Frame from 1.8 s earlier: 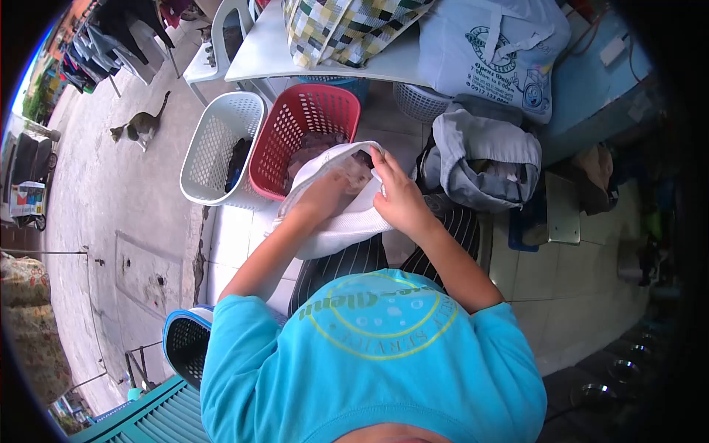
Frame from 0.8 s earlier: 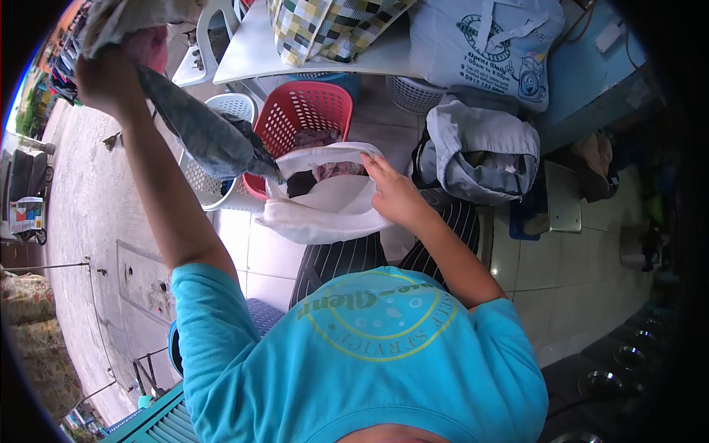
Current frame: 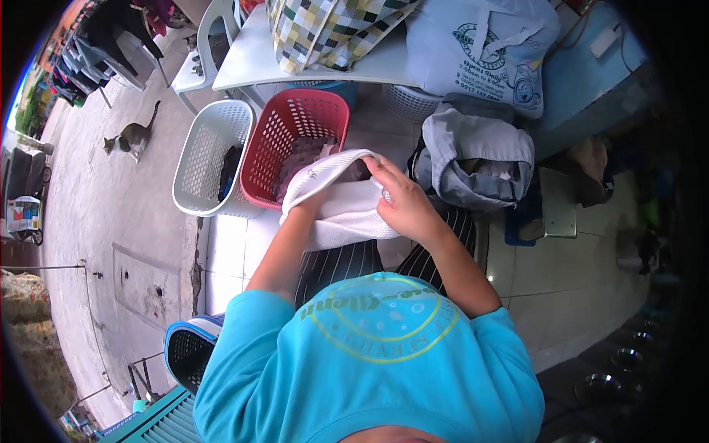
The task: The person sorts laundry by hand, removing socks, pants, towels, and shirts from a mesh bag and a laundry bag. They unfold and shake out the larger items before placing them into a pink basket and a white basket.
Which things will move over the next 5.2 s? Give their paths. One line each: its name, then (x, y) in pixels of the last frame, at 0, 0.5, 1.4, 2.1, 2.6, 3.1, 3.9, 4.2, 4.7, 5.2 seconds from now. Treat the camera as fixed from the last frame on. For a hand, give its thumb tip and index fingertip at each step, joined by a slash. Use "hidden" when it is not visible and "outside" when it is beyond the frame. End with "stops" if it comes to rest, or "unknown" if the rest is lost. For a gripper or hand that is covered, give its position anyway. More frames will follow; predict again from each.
white mesh laundry bag: (341, 205) (337, 206) (347, 209) (332, 214) (333, 215) (337, 212) (338, 214) (343, 220) (335, 216) (321, 215)
pink patterned garment: (352, 173) (250, 146) (293, 175) stops
small black garment: (297, 190) (297, 190) (365, 188) (259, 197) (246, 185) (222, 185) (231, 186) (231, 186) (231, 186) hidden
larger black garment: hidden hidden hidden (358, 188) (358, 188) (358, 188) (350, 179) (335, 189) (218, 153) (226, 175)
left hand: (341, 170)/(345, 157) (205, 142)/(204, 124) (355, 196)/(361, 188) (226, 177)/(236, 167) (212, 182)/(215, 162) (190, 158)/(190, 155) (358, 193)/(358, 177) (304, 189)/(313, 182) (154, 164)/(168, 144) (330, 210)/(345, 203)
right hand: (386, 197)/(367, 156) (385, 200)/(366, 158) (399, 196)/(384, 152) (393, 202)/(376, 159) (388, 202)/(373, 160) (391, 204)/(377, 161) (380, 216)/(358, 171) (394, 208)/(380, 163) (386, 210)/(371, 167) (367, 213)/(349, 170)

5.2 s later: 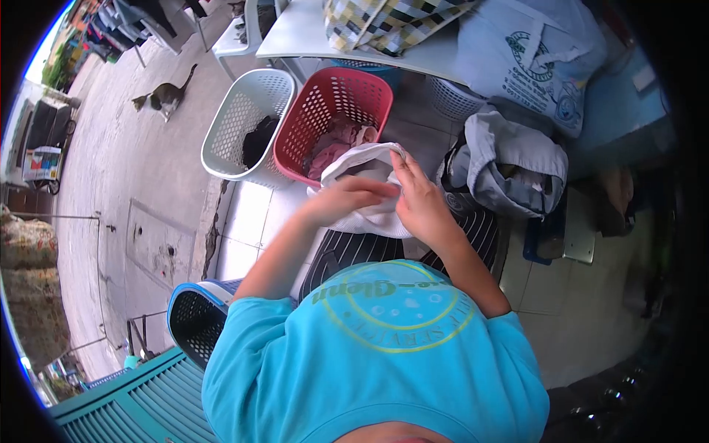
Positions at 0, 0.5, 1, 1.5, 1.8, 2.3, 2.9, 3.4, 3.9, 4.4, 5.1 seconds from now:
white mesh laundry bag: (361, 190) (366, 193) (373, 197) (366, 192) (366, 192) (366, 187) (377, 192) (371, 195) (374, 194) (390, 175) (443, 210)
black ankle sock: hidden (374, 165) (351, 179) (280, 174) (294, 186) (270, 129) hidden hidden hidden hidden hidden
black ankle sock: hidden hidden hidden hidden hidden hidden (374, 205) (237, 133) hidden hidden hidden
left hand: (371, 187)/(385, 183) (371, 169)/(376, 162) (324, 167)/(339, 166) (294, 164)/(290, 165) (291, 179)/(292, 182) (360, 194)/(371, 189) (365, 207)/(368, 197) (235, 149)/(229, 140) (325, 207)/(321, 204) (350, 204)/(348, 181) (386, 201)/(385, 196)
right hand: (407, 197)/(397, 150) (411, 206)/(398, 157) (414, 201)/(403, 157) (411, 204)/(402, 161) (400, 208)/(389, 163) (386, 203)/(374, 156) (406, 208)/(399, 160) (406, 202)/(399, 159) (429, 201)/(419, 170) (380, 203)/(382, 193) (391, 211)/(395, 203)

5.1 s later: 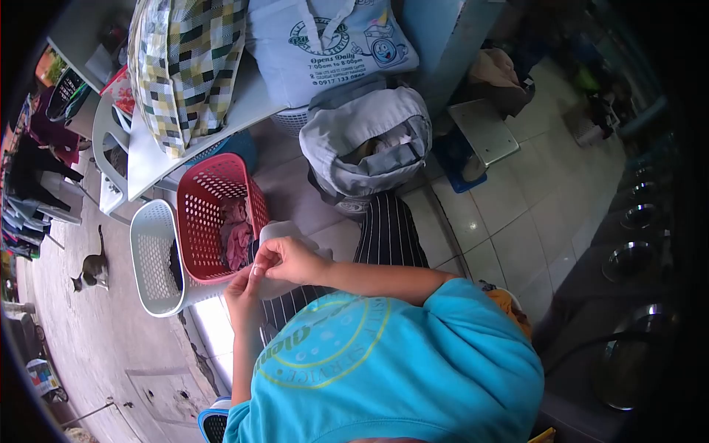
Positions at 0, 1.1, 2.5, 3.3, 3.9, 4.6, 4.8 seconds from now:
white mesh laundry bag: (286, 253) (221, 222) (220, 230) stops
gray and black garment: hidden (370, 154) (171, 222) (173, 268) stops
olive green pants: hidden hidden (395, 132) (295, 197) (287, 202) (160, 256) (131, 264)
left hand: (257, 270)/(257, 265) (245, 237)/(239, 222) (141, 228)/(140, 220) (267, 203)/(278, 188) (272, 249)/(258, 209) (207, 239)/(184, 215) (170, 262)/(145, 244)
right hand: (264, 275)/(262, 268) (363, 152)/(369, 150) (401, 119)/(412, 127) (285, 285)/(278, 258) (295, 229)/(279, 204) (239, 274)/(220, 249) (216, 230)/(204, 223)

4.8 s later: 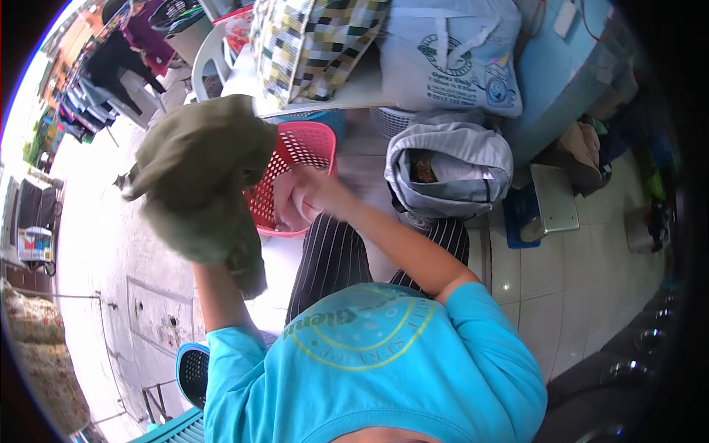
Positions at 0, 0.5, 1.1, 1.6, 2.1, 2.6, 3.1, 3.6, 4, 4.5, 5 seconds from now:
olive green pants: (205, 177) (308, 227) (253, 190) (252, 201) (260, 153) (280, 207) (269, 198) (257, 198) (247, 202) (280, 240) (285, 244)
left hand: (244, 193)/(229, 166) (300, 245)/(299, 222) (175, 190)/(183, 182) (164, 206)/(176, 185) (188, 196)/(200, 189) (274, 179)/(268, 161) (217, 182)/(239, 166) (214, 172)/(233, 163) (211, 163)/(218, 158) (353, 242)/(351, 237) (349, 254)/(349, 248)
right hand: (303, 183)/(292, 173) (330, 215)/(327, 216) (344, 130)/(338, 123) (331, 123)/(299, 141) (346, 75)/(302, 85) (277, 140)/(261, 177) (295, 227)/(306, 224) (271, 212)/(271, 205) (265, 203)/(256, 193) (285, 206)/(275, 191) (292, 213)/(282, 194)

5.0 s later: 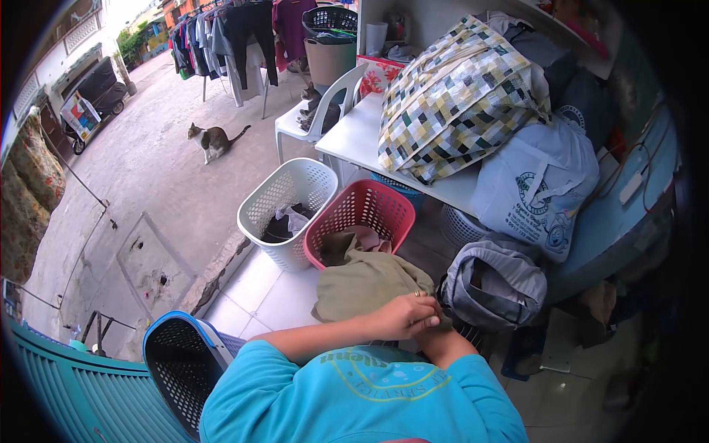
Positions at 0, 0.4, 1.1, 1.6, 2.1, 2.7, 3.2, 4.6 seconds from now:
olive green pants: (371, 286) (373, 269) (385, 271) (383, 213) (366, 286) (377, 288) (383, 284) (380, 266)
left hand: (435, 316)/(435, 312) (358, 212)/(369, 219) (393, 303)/(405, 293) (346, 213)/(336, 193) (361, 329)/(368, 319) (366, 301)/(372, 299) (376, 270)/(383, 258) (330, 260)/(339, 244)
right hand: (379, 264)/(379, 245) (379, 280)/(373, 261) (394, 262)/(382, 250) (440, 217)/(427, 212) (414, 303)/(423, 309) (414, 281)/(400, 272) (381, 297)/(384, 269) (492, 267)/(495, 268)

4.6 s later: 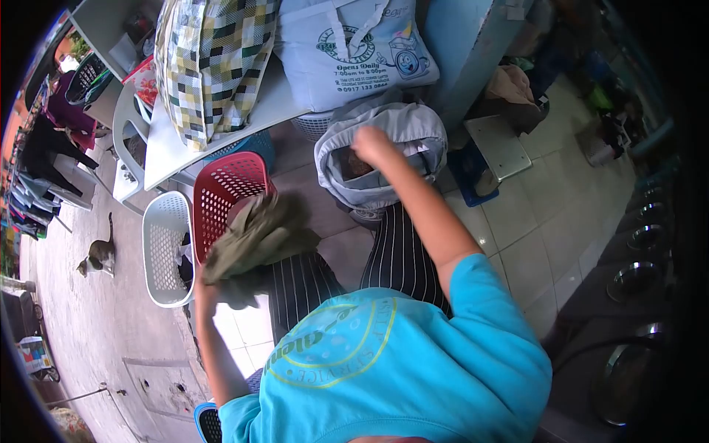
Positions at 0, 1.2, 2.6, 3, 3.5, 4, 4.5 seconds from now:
olive green pants: (255, 241) (211, 297) stops
white towel: hidden (356, 79) (265, 165) (251, 163) (241, 171) (239, 198) (264, 183)
left hand: (216, 278)/(210, 259) (336, 229)/(301, 157) (194, 142)/(204, 137) (157, 150)/(162, 149) (159, 155)/(166, 156) (174, 175)/(176, 175) (283, 210)/(286, 209)
right hand: (352, 148)/(356, 146) (418, 41)/(393, 32) (328, 117)/(324, 108) (342, 109)/(332, 107) (310, 120)/(302, 119) (286, 154)/(283, 146) (396, 160)/(395, 150)

